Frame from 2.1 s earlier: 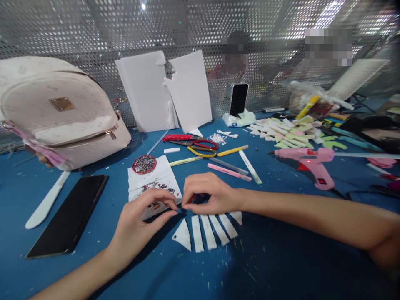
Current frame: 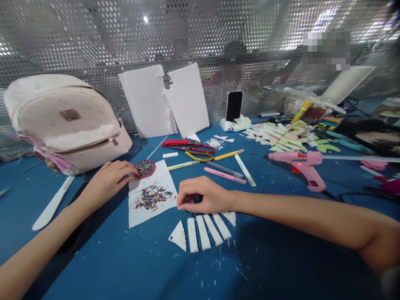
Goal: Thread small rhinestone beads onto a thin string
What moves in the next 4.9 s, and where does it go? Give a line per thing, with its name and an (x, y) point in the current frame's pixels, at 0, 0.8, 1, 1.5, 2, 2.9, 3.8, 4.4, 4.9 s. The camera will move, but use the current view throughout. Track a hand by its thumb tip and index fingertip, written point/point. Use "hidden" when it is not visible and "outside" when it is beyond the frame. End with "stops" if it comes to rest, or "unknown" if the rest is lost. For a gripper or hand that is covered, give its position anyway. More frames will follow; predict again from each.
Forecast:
left hand: (134, 178)/(137, 176) (134, 174)/(136, 177) (133, 175)/(135, 177) (134, 177)/(134, 178) (135, 174)/(134, 175) (176, 210)/(179, 215) stops

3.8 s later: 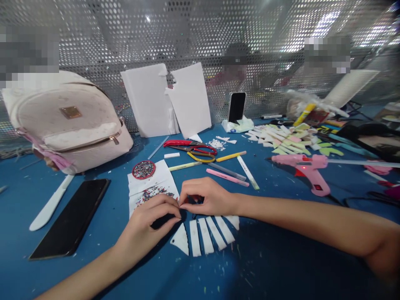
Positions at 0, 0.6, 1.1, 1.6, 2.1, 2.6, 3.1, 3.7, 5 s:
thin clear string: (179, 209) (179, 211) (178, 210) (178, 207) (178, 199) (180, 197) stops
left hand: (177, 215)/(182, 219) (176, 214)/(181, 218) (176, 213)/(180, 218) (171, 205)/(173, 210) (169, 200)/(170, 204) (167, 199)/(168, 201) (169, 201)/(170, 204) stops
right hand: (183, 206)/(182, 208) (184, 208)/(181, 210) (182, 210)/(181, 211) (184, 207)/(183, 208) (184, 196)/(185, 198) (188, 196)/(191, 199) stops

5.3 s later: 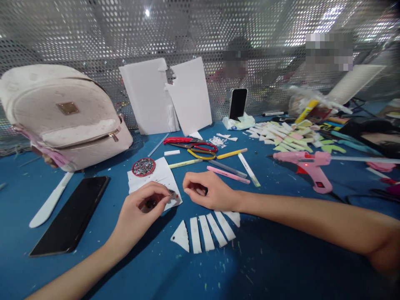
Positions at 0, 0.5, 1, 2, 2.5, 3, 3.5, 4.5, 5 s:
thin clear string: (179, 193) (180, 198) (179, 209) hidden hidden hidden hidden hidden hidden
left hand: (169, 196)/(171, 200) (170, 197)/(173, 203) (176, 203)/(178, 211) (163, 186)/(162, 194) (144, 173)/(150, 170) (145, 171)/(149, 172) (145, 171)/(149, 172) (143, 167)/(141, 169) (142, 170)/(144, 168)
right hand: (188, 192)/(189, 195) (187, 197)/(187, 200) (184, 210)/(183, 206) (180, 194)/(182, 193) (180, 197)/(182, 197) stops

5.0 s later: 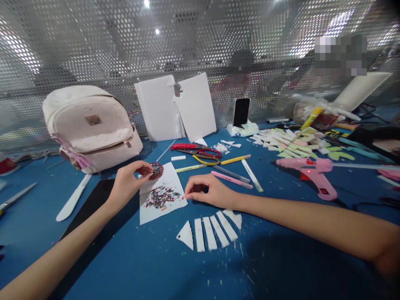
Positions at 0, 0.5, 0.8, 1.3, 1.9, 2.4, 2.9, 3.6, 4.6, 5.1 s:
left hand: (151, 173)/(153, 171) (150, 173)/(152, 171) (150, 172)/(152, 172) (149, 172)/(150, 172) (147, 167)/(146, 171) (165, 181)/(163, 187) (184, 212)/(184, 216) stops
right hand: (185, 198)/(187, 199) (186, 198)/(187, 198) (185, 198)/(187, 199) (185, 198)/(187, 199) (186, 199)/(187, 199) (186, 194)/(188, 195) (193, 194)/(194, 197) stops

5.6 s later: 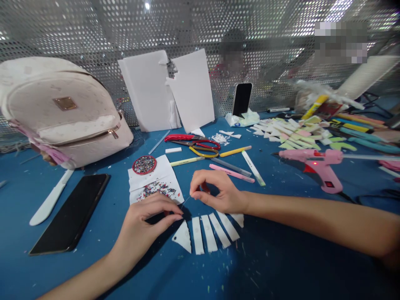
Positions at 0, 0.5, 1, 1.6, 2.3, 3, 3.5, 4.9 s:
thin clear string: (186, 201) (186, 201) (185, 202) (184, 202) (182, 213) (184, 210) (182, 205) hidden
left hand: (179, 212)/(183, 217) (179, 213)/(183, 218) (180, 212)/(183, 216) (177, 207)/(183, 211) (179, 206)/(178, 223) (180, 214)/(183, 228) (177, 209)/(176, 221) (125, 168)/(138, 167)
right hand: (192, 196)/(192, 196) (191, 196)/(193, 196) (190, 196)/(191, 198) (187, 198)/(188, 199) (184, 214)/(182, 209) (187, 205)/(184, 206) (185, 201)/(186, 201) (186, 194)/(187, 196)

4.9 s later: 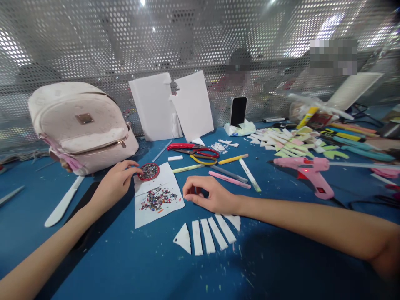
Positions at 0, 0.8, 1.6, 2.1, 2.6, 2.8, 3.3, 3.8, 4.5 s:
left hand: (132, 174)/(143, 174) (130, 175)/(141, 176) (132, 173)/(144, 172) (129, 176)/(145, 171) (127, 177)/(146, 169) (128, 180)/(152, 168) (132, 181)/(153, 172) (133, 180)/(150, 169) (145, 165)/(149, 167)

